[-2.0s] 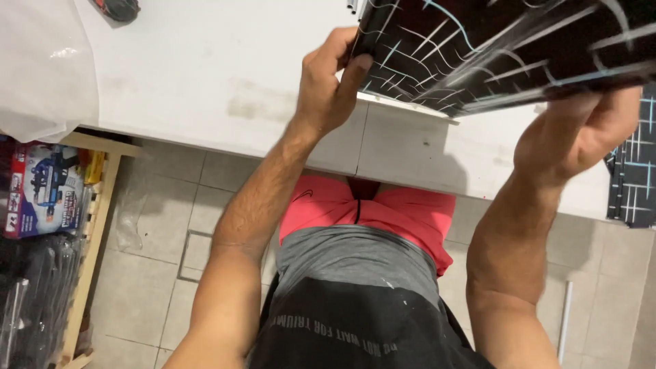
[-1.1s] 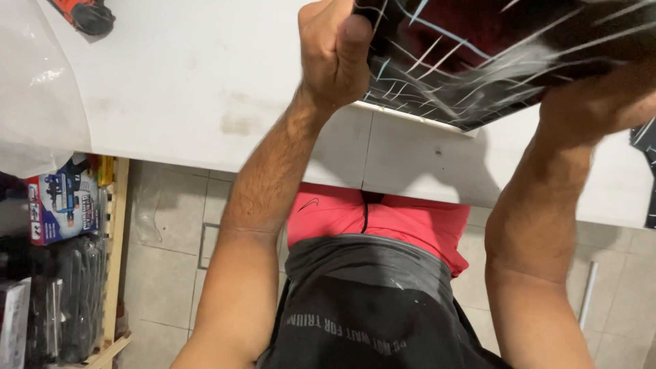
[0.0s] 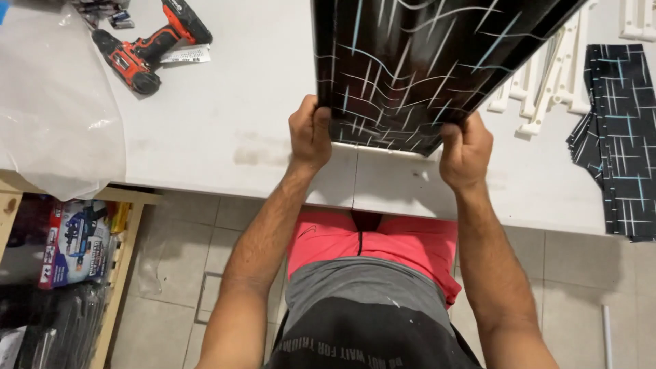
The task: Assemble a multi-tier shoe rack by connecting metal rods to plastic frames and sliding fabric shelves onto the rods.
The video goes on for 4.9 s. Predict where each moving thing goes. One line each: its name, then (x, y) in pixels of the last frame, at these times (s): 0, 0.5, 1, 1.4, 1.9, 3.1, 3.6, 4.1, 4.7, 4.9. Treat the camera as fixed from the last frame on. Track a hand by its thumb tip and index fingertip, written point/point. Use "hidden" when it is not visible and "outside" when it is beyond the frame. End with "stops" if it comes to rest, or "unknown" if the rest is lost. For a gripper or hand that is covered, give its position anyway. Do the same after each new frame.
black patterned fabric shelf with rods and end frame: (415, 67) (366, 136) (329, 134) (340, 133) stops
white plastic side frame: hidden (526, 70) (526, 70) (526, 70) (526, 70) (528, 63) (536, 81) (473, 171) (499, 147) (486, 147)
left hand: (323, 113)/(331, 118) (332, 78)/(311, 89) (324, 93)/(321, 74) (381, 184)/(377, 168) (377, 186)/(377, 174) (379, 187)/(378, 174) (378, 189)/(377, 176) (421, 189)/(435, 183) (467, 155)/(459, 155) (438, 112)/(431, 100)
right hand: (447, 126)/(445, 124) (369, 246)/(365, 237) (524, 198)/(529, 190) (472, 142)/(477, 134) (431, 60)/(436, 58) (507, 88)/(520, 75) (546, 96)/(549, 72) (545, 206)/(546, 207) (498, 138)/(505, 111) (490, 119)/(471, 111)

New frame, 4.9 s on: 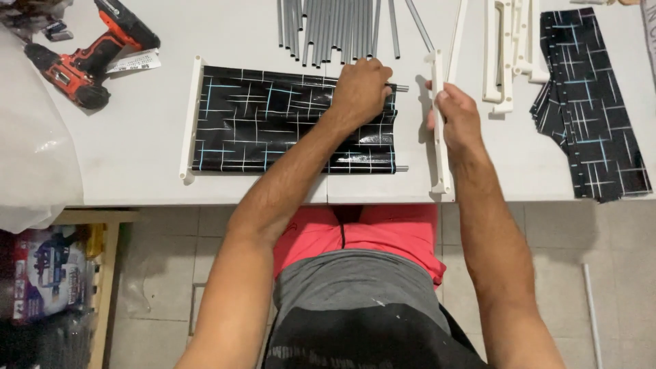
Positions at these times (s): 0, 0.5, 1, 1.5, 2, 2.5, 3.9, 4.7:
black patterned fabric shelf with rods and end frame: (294, 121) (293, 122) (293, 119) (295, 122) (297, 128) (294, 131) (295, 138) (296, 146)
white plastic side frame: (441, 123) (434, 129) (431, 133) (429, 133) (430, 136) (427, 139) (430, 122) (425, 119)
left hand: (394, 92)/(386, 80) (403, 74)/(396, 77) (406, 69)/(399, 74) (412, 76)/(405, 76) (402, 82)/(407, 86) (409, 80)/(409, 86) (420, 72)/(411, 73) (410, 74)/(407, 88)
right hand: (443, 94)/(424, 88) (429, 100)/(431, 75) (430, 94)/(423, 74) (426, 99)/(423, 75) (424, 103)/(424, 76) (420, 104)/(425, 78) (445, 79)/(420, 66) (442, 74)/(435, 46)

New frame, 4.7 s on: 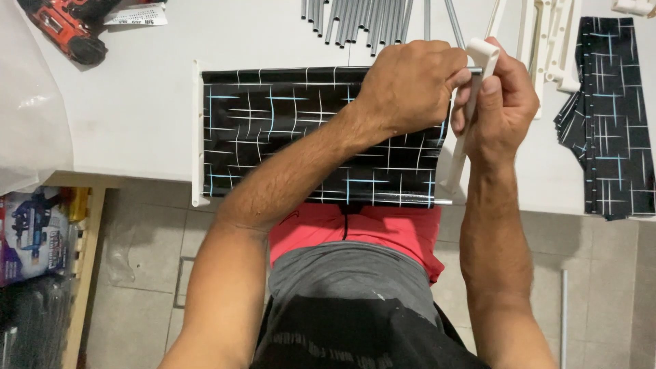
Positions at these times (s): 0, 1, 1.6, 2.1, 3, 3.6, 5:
black patterned fabric shelf with rods and end frame: (323, 135) (301, 126) (273, 113) (293, 112) (295, 139) (299, 122) (297, 142)
white plastic side frame: (466, 123) (469, 133) (469, 135) (469, 132) (461, 137) (428, 117) (402, 96)
left hand: (456, 72)/(448, 86) (468, 76)/(462, 74) (470, 77)/(464, 83) (473, 81)/(485, 58) (422, 83)/(426, 78) (410, 58)/(393, 64) (426, 162)/(419, 159)
right hand: (491, 77)/(485, 44) (500, 71)/(493, 45) (503, 81)/(512, 45) (499, 76)/(514, 40) (484, 79)/(487, 49) (411, 155)/(439, 101) (423, 164)/(431, 147)

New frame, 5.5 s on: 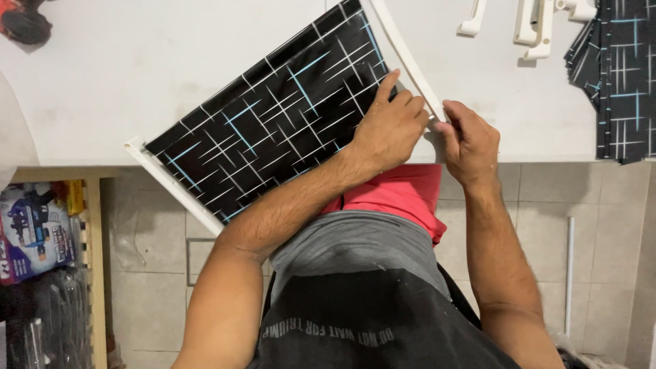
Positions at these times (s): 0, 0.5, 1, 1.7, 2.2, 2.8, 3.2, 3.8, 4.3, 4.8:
black patterned fabric shelf with rods and end frame: (287, 121) (293, 116) (294, 114) (295, 118) (299, 115) (297, 114) (297, 115) (299, 112) (293, 85) (290, 84)
white plastic side frame: (406, 57) (415, 55) (417, 52) (415, 53) (421, 51) (421, 54) (421, 49) (418, 47) (431, 53) (426, 57)
left hand: (424, 126)/(420, 116) (438, 125)/(432, 111) (437, 124)/(428, 114) (435, 124)/(434, 116) (438, 122)/(435, 115) (439, 122)/(439, 107) (445, 121)/(437, 111) (431, 116)/(431, 117) (434, 115)/(431, 111) (431, 112)/(420, 118)
right hand: (436, 124)/(445, 103) (446, 114)/(450, 102) (448, 110)/(449, 102) (445, 112)/(450, 99) (448, 113)/(453, 99) (455, 113)/(449, 101) (455, 111)/(451, 102) (453, 112)/(454, 100) (446, 121)/(451, 101) (439, 124)/(441, 108)

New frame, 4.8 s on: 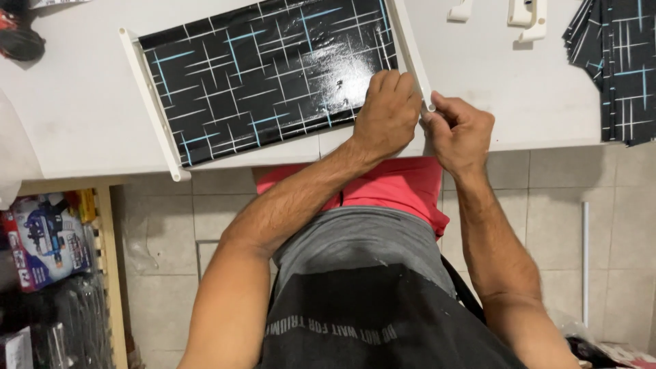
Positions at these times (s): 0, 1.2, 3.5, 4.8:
black patterned fabric shelf with rods and end frame: (275, 80) (258, 74) (318, 72) (300, 42)
white plastic side frame: (412, 43) (396, 47) (451, 67) (437, 37)
left hand: (419, 100)/(409, 107) (74, 118)/(93, 60) outside (92, 64)/(100, 43)
right hand: (429, 112)/(431, 95) (474, 40)/outside outside (542, 41)/(518, 47)

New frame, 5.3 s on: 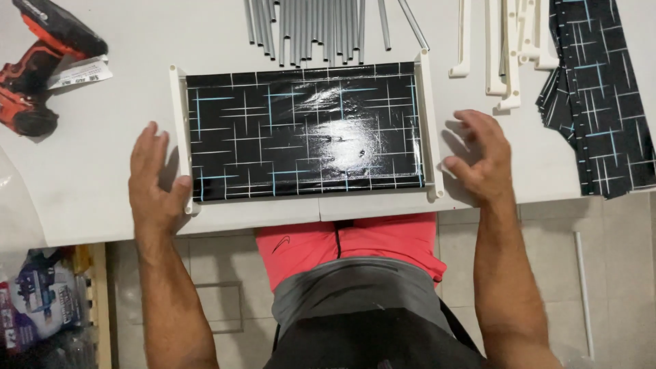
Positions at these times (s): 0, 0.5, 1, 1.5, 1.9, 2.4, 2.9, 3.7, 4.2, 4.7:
black patterned fabric shelf with rods and end frame: (305, 131) (307, 135) (294, 148) (294, 148) (294, 148) (294, 126) (305, 124) (304, 122) (299, 136) (286, 39)
white plastic side frame: (430, 123) (430, 127) (420, 123) (420, 123) (420, 123) (421, 116) (426, 113) (425, 111) (425, 122) hidden
left hand: (186, 176)/(168, 134) (200, 177)/(188, 141) (177, 160)/(171, 133) (170, 166)/(160, 145) (201, 184)/(181, 159) (350, 176)/(351, 167) (369, 172)/(364, 175) (380, 167)/(372, 173) (288, 205)/(299, 211) (174, 58)/(185, 26)
right hand: (441, 158)/(460, 112) (427, 166)/(433, 130) (466, 143)/(467, 123) unknown

